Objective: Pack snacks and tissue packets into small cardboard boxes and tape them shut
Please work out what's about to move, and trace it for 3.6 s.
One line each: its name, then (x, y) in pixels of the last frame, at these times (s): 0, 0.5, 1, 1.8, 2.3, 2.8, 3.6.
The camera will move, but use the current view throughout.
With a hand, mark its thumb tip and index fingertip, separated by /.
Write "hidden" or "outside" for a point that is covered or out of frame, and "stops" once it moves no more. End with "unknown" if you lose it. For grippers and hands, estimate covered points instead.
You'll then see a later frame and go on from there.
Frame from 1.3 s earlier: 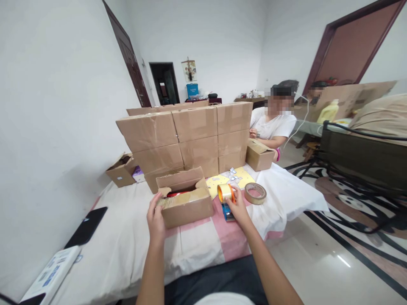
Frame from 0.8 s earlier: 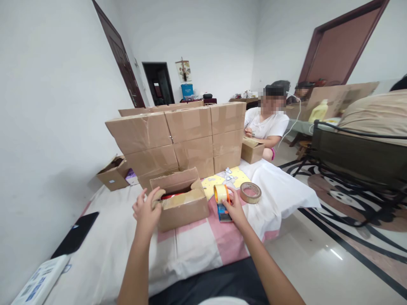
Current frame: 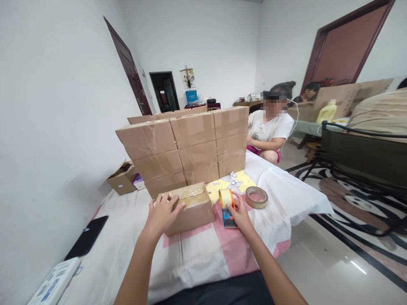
orange and blue tape dispenser: (228, 208) (228, 207) (228, 207) (229, 206) (229, 214) (231, 219) (231, 221)
left hand: (181, 202)/(180, 200) (184, 210)/(180, 197) (183, 210)/(180, 200) (180, 213)/(177, 201) unknown
right hand: (228, 204)/(231, 193) (228, 205)/(231, 193) (228, 205)/(232, 194) (229, 205)/(233, 193) (227, 205)/(224, 204) (238, 212)/(233, 211) (239, 213)/(232, 211)

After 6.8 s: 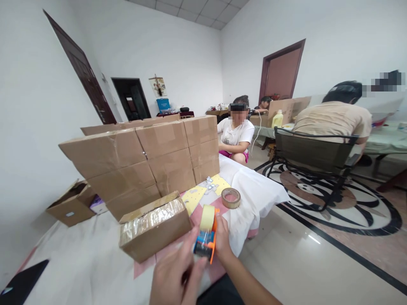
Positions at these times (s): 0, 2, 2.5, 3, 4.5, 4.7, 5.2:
small taped cardboard box: (156, 228) (156, 228) (156, 228) (156, 228) (157, 221) (157, 220) (158, 217)
orange and blue tape dispenser: (207, 233) (202, 217) (199, 221) (202, 214) stops
left hand: (197, 255)/(195, 237) outside unknown

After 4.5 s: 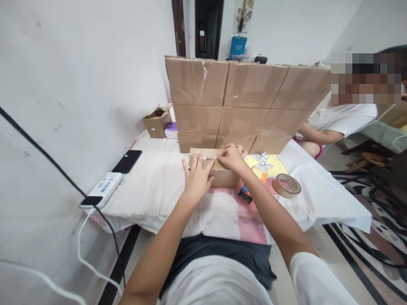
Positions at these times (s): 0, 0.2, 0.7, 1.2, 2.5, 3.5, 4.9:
small taped cardboard box: (217, 169) (216, 169) (214, 167) (219, 165) (204, 159) (205, 166) (197, 171)
small white label sticker: hidden hidden hidden (267, 157) (227, 162) (228, 171) (215, 196)
left hand: (212, 176)/(214, 160) (215, 176)/(216, 160) (217, 175)/(218, 162) (220, 173)/(223, 162) (198, 172)/(194, 159) (208, 181)/(198, 164) (212, 195)/(195, 178)
right hand: (219, 157)/(220, 160) (218, 157)/(220, 160) (229, 154)/(231, 148) (270, 163)/(269, 162) (230, 160)/(228, 162) (230, 168)/(231, 159) (218, 192)/(218, 186)

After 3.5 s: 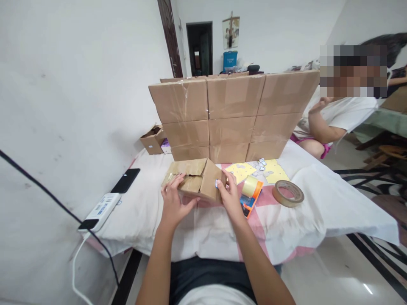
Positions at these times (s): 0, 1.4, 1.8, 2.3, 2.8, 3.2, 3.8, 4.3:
small taped cardboard box: (196, 180) (189, 186) (189, 188) (191, 187) (191, 183) (295, 148) (301, 150) (303, 151)
small white label sticker: (218, 183) (207, 210) hidden hidden hidden hidden hidden hidden
left hand: (197, 196)/(185, 179) (202, 210)/(181, 195) (200, 214)/(180, 198) (203, 213)/(181, 198) (204, 209)/(187, 192) (313, 194)/(318, 165) (320, 168)/(315, 155) (267, 160)/(268, 160)
right hand: (219, 181)/(221, 170) (210, 206)/(210, 200) (203, 215)/(206, 201) (205, 212)/(211, 207) (207, 206)/(212, 200) (313, 192)/(321, 186) (317, 181)/(331, 179) (320, 170)/(321, 172)

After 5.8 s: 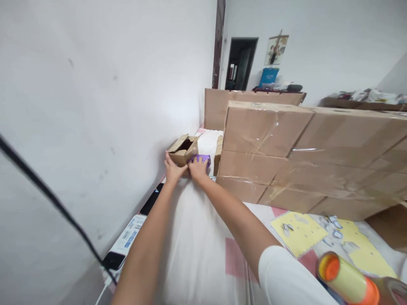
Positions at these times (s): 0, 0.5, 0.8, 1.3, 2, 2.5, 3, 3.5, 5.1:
small cardboard box with torn flaps: (182, 150) (228, 237) (266, 247) (261, 238) (291, 288) (267, 258) (261, 252) (261, 245) (259, 230)
purple tissue packet: (201, 162) (279, 289) outside outside outside (306, 244) (306, 247) (267, 214) (232, 212)
left hand: (188, 166)/(166, 152) (225, 279)/(180, 241) (254, 288)/(213, 230) (239, 248)/(223, 205) (266, 268)/(272, 263) (246, 232)/(246, 232) (233, 221)/(228, 220) (231, 226)/(232, 214) (228, 223)/(229, 209)
right hand: (192, 166)/(191, 166) (240, 284)/(233, 263) outside outside/(257, 276) outside/(393, 236) (294, 265)/(328, 220) (290, 271)/(318, 212) (262, 236)/(279, 193) (228, 200)/(230, 204)

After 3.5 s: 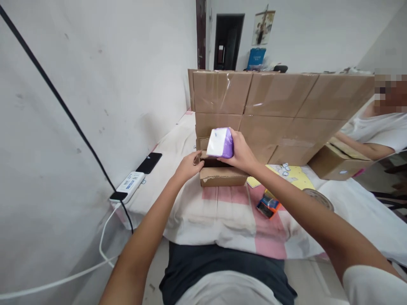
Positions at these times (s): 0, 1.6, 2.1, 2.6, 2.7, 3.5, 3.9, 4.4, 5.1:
orange and blue tape dispenser: (270, 202) (270, 202) (270, 202) (270, 202) (270, 202) (270, 202) (270, 202) (269, 194) (263, 197)
purple tissue packet: (220, 143) (209, 164) (217, 164) (227, 165) (228, 163) hidden hidden hidden hidden
left hand: (203, 163)/(204, 157) (201, 163)/(202, 156) (203, 162)/(201, 157) (206, 160)/(204, 147) (207, 160)/(204, 146) (205, 162)/(201, 155) (223, 169)/(222, 157) (229, 177)/(229, 166) (253, 193)/(252, 194)
right hand: (219, 160)/(228, 129) (207, 157)/(208, 158) unknown

